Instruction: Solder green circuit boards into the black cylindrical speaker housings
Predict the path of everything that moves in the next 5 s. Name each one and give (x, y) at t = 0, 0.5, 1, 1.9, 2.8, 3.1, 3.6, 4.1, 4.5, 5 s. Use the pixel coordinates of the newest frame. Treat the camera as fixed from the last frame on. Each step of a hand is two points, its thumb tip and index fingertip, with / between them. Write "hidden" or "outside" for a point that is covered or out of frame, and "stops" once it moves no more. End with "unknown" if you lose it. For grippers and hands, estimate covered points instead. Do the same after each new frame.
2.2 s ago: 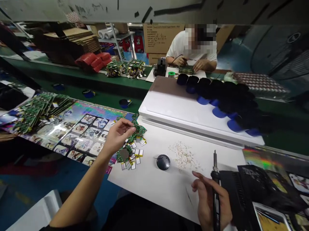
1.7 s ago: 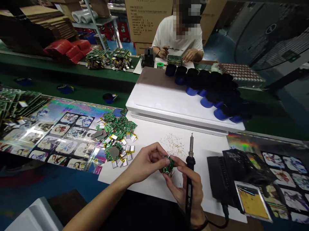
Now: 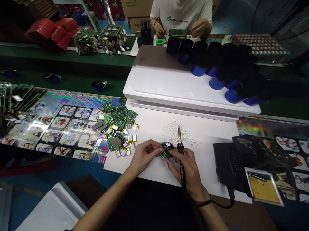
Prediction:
black soldering iron: (181, 156) (190, 151) (186, 149) (184, 152) (201, 163) (210, 171) (199, 171) (198, 170) (198, 170) (205, 169)
left hand: (164, 149)/(161, 149) (168, 152)/(167, 152) (168, 152)/(167, 153) (163, 152)/(163, 153) (163, 153)/(166, 156) stops
right hand: (170, 158)/(169, 150) (175, 155)/(178, 149) (171, 153)/(174, 147) (172, 157)/(172, 150) (208, 166)/(203, 151) (204, 167)/(206, 165) (191, 167)/(191, 166) (191, 165)/(191, 165) (190, 165)/(190, 164) (200, 163)/(202, 163)

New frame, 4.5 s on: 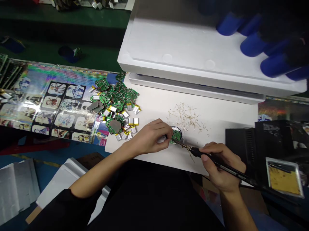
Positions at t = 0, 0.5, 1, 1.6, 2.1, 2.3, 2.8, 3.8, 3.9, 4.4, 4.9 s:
black soldering iron: (210, 158) (220, 158) (195, 144) (196, 138) (219, 170) (211, 174) (207, 173) (234, 170) (233, 157) (210, 137) (205, 135)
black and blue cylindrical speaker housing: (176, 135) (176, 135) (175, 136) (177, 133) (178, 133) (178, 133) (178, 133) (178, 133) (178, 133) (176, 133) (146, 122)
round green circuit board with battery: (176, 136) (176, 136) (175, 137) (178, 134) (179, 134) (178, 134) (179, 134) (179, 134) (179, 134) (175, 136) (142, 123)
left hand: (167, 138)/(170, 141) (167, 139)/(169, 142) (170, 139)/(171, 141) (175, 139)/(175, 139) (174, 138)/(174, 140) (174, 138)/(175, 139) (174, 137)/(174, 139) (175, 137)/(175, 140) (175, 139)/(175, 139) (172, 142)/(170, 141) (140, 132)/(133, 130)
right hand: (200, 153)/(201, 152) (213, 152)/(216, 151) (177, 148)/(182, 135) (182, 144)/(182, 130) (215, 169)/(216, 161) (206, 171)/(206, 168) (201, 168)/(200, 165) (233, 165)/(234, 162) (228, 153)/(233, 150) (206, 132)/(207, 129) (200, 133)/(202, 128)

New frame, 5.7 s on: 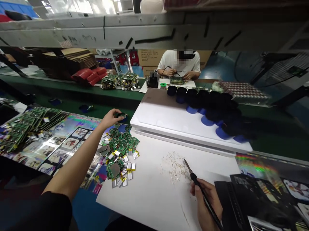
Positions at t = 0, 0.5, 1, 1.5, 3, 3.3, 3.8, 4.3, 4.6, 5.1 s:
black soldering iron: (198, 187) (198, 186) (198, 186) (198, 187) (198, 194) (184, 190) (184, 192) (179, 189) stops
black and blue cylindrical speaker housing: (120, 117) (112, 121) stops
round green circuit board with battery: (121, 115) (118, 117) (111, 121) stops
black and blue cylindrical speaker housing: (171, 91) (171, 91) (169, 106) (163, 180) stops
round green circuit board with battery: hidden hidden hidden hidden (176, 181) (168, 184) (168, 186) (165, 183) (163, 184) (163, 185)
left hand: (126, 117)/(120, 114) (166, 97)/(169, 88) (165, 109)/(162, 106) (157, 191)/(161, 184) (163, 174)/(164, 170) (153, 182)/(159, 180) (162, 187)/(165, 176) (160, 184)/(164, 183) (163, 180)/(160, 179) (163, 179)/(160, 181)

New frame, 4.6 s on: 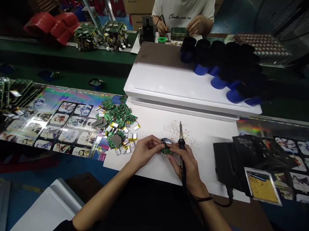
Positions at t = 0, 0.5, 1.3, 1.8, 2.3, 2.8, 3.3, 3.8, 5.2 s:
black soldering iron: (182, 152) (183, 153) (187, 146) (194, 150) (206, 160) (194, 164) (193, 162) (201, 163) (202, 167)
left hand: (166, 146)/(162, 145) (166, 145)/(163, 147) (167, 148)/(165, 148) (161, 150)/(163, 151) (161, 149)/(163, 151) (161, 149)/(162, 151) (161, 149)/(162, 151) (161, 149)/(162, 151) (164, 150)/(167, 151)
right hand: (170, 154)/(169, 149) (170, 157)/(171, 151) (169, 148)/(175, 144) (182, 153)/(182, 149) (204, 156)/(201, 154) (190, 161)/(189, 160) (189, 158)/(187, 159) (198, 158)/(198, 158) (205, 170)/(202, 162)

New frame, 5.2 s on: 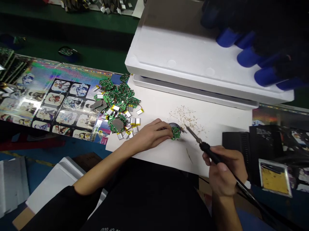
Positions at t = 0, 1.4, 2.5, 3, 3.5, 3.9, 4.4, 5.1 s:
black soldering iron: (214, 157) (201, 170) (227, 154) (212, 137) (205, 137) (211, 139) stops
left hand: (171, 137)/(173, 138) (170, 138)/(173, 138) outside unknown
right hand: (218, 161)/(214, 152) (195, 164)/(193, 164) (226, 150)/(226, 149) (209, 133)/(211, 131) (200, 133)/(201, 129) (207, 134)/(209, 131) (205, 134)/(207, 131) (209, 134)/(210, 132)

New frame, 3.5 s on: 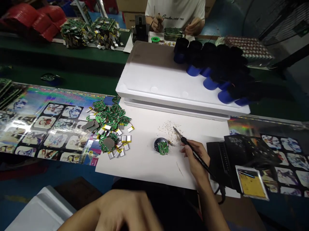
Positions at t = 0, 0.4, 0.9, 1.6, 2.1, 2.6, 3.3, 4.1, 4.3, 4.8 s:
black soldering iron: (190, 148) (195, 150) (193, 149) (195, 148) (194, 147) (194, 147) (196, 148) (195, 148) (197, 149) (212, 157)
black and blue cylindrical speaker housing: (161, 146) (162, 145) (163, 145) (158, 144) (98, 89) (99, 78) (86, 76) stops
round green circuit board with battery: (163, 148) (164, 147) (166, 149) (164, 145) (99, 93) (109, 77) (95, 75) stops
black and blue cylindrical speaker housing: (181, 51) (181, 51) (181, 51) (181, 51) (181, 51) (181, 51) (180, 52) (158, 144) stops
left hand: outside (159, 154)/(160, 151) (161, 154)/(161, 154) (158, 153)/(154, 151) (97, 88)/(88, 89) (98, 73)/(95, 70) (178, 60)/(182, 55) (153, 153)/(152, 149) (110, 111)/(114, 109) (98, 107)/(93, 104)
right hand: (186, 145)/(187, 141) (191, 146)/(193, 143) (190, 146)/(192, 143) (193, 146)/(195, 143) (192, 146)/(194, 142) (193, 145)/(193, 142) (193, 146)/(194, 142) (189, 148)/(195, 143) (189, 148)/(197, 144) (209, 159)/(204, 148)

